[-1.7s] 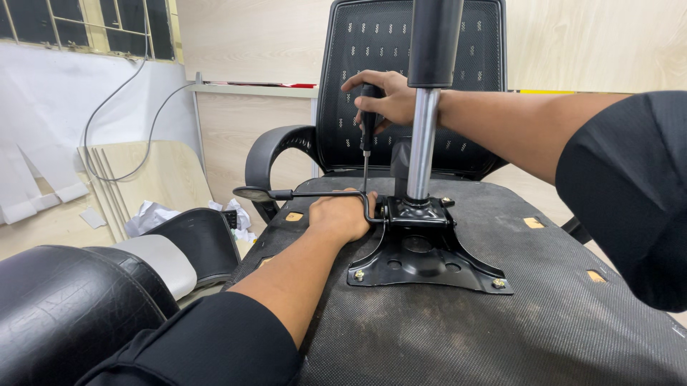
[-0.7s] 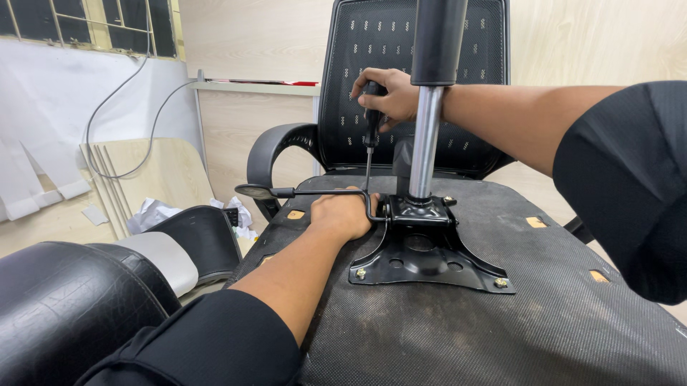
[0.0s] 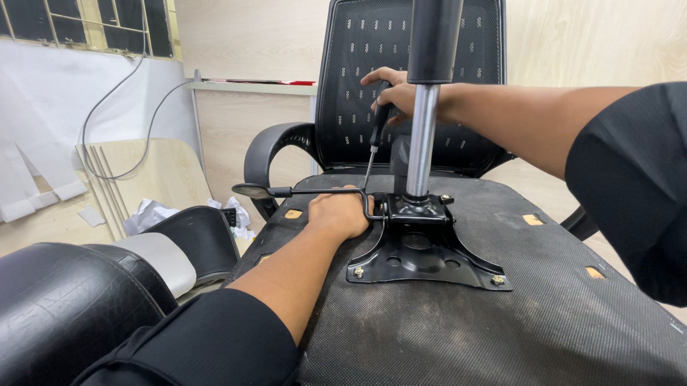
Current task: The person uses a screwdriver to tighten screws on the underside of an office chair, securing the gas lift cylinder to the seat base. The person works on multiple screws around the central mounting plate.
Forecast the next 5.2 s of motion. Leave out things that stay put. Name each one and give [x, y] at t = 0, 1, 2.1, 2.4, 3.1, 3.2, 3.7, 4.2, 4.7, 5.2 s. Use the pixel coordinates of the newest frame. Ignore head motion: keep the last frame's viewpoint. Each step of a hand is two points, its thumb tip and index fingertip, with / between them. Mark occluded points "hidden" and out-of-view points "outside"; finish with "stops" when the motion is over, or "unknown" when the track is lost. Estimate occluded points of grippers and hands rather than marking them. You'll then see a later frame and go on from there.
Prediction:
right hand: [377, 102]/[363, 85] [361, 100]/[347, 86] [379, 98]/[376, 98] [387, 103]/[372, 87] [357, 102]/[349, 90] [354, 105]/[350, 96] [358, 102]/[361, 98] [368, 98]/[367, 98] [350, 99]/[340, 95] [366, 97]/[352, 89]

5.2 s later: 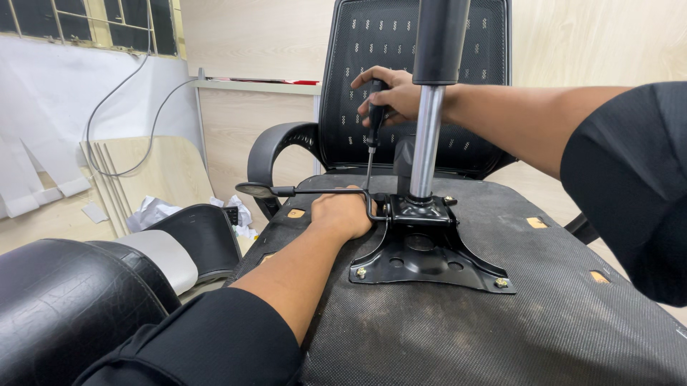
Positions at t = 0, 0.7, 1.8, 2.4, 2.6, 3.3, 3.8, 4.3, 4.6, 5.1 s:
left hand: [367, 207]/[359, 211] [368, 204]/[357, 209] [367, 204]/[360, 208] [368, 206]/[360, 210] [368, 205]/[359, 209] [366, 207]/[359, 210] [371, 207]/[349, 192] [371, 205]/[354, 194] [372, 207]/[347, 190] [371, 207]/[352, 195]
right hand: [371, 97]/[357, 88] [362, 104]/[357, 94] [364, 95]/[355, 92] [362, 101]/[356, 97] [366, 104]/[360, 98] [376, 98]/[362, 92] [364, 104]/[366, 97] [362, 103]/[371, 100] [378, 98]/[373, 90] [375, 104]/[367, 92]

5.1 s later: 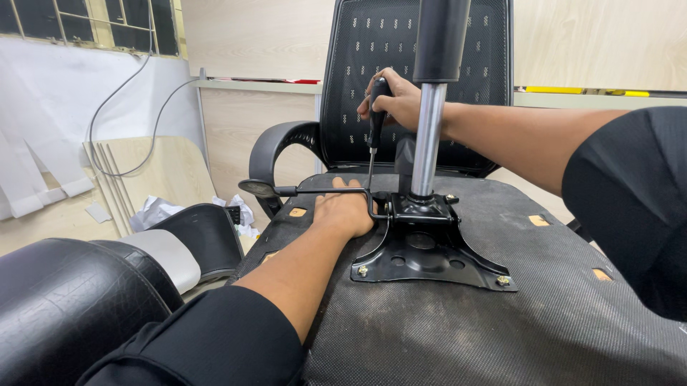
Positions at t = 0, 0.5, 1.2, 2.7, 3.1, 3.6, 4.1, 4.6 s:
left hand: [372, 206]/[353, 194] [373, 204]/[354, 191] [373, 207]/[366, 204] stops
right hand: [375, 103]/[367, 91] [361, 106]/[361, 68] [361, 94]/[351, 76] [363, 100]/[359, 84] [363, 102]/[357, 85] [361, 103]/[358, 87] [363, 106]/[358, 89] [359, 107]/[361, 92]

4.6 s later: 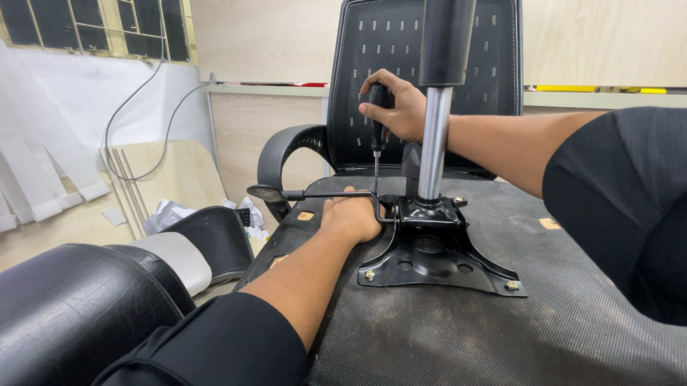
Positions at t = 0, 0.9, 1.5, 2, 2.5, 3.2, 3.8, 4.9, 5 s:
right hand: [364, 110]/[366, 95] [372, 111]/[366, 94] [369, 107]/[359, 87] [369, 103]/[363, 88] [360, 112]/[371, 102] [366, 108]/[361, 91] [371, 103]/[357, 77] [369, 98]/[356, 73] [377, 107]/[366, 82]

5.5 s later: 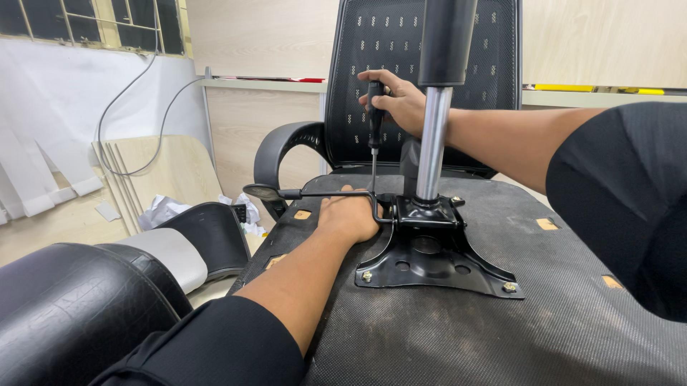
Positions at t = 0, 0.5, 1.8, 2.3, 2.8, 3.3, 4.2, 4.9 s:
black-handled screwdriver: [375, 139] [372, 142] [375, 140] [385, 140] [379, 140] [372, 141] [376, 138] [418, 146]
left hand: [376, 212]/[370, 212] [376, 212]/[369, 210] [376, 210]/[368, 210] [374, 211]/[366, 209] [376, 210]/[366, 204] [372, 212]/[371, 211] [373, 208]/[365, 206] [383, 206]/[375, 187]
right hand: [369, 98]/[356, 77] [360, 106]/[360, 90] [358, 103]/[353, 79] [377, 111]/[378, 91] [368, 111]/[372, 99] [367, 115]/[370, 109] [369, 108]/[372, 99] [434, 112]/[439, 110]

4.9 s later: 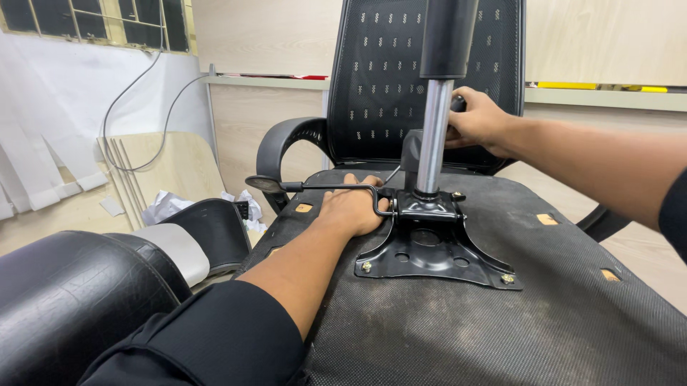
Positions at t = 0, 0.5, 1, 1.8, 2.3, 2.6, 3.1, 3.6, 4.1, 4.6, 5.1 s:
black-handled screwdriver: [421, 144] [482, 156] [489, 173] [524, 153] [505, 137] [505, 137] [511, 165] [516, 161] [523, 141] [509, 140] [486, 133]
left hand: [385, 202]/[377, 183] [384, 204]/[397, 181] [385, 207]/[403, 177] [387, 206]/[401, 184] stops
right hand: [436, 109]/[442, 108] [508, 127]/[536, 120] [513, 155]/[515, 160] [534, 126]/[598, 89] [497, 138]/[486, 139] [488, 145]/[493, 137] [498, 181]/[503, 162] [499, 170]/[507, 156] [514, 140]/[515, 131] [499, 145]/[583, 93] [484, 117]/[521, 76]

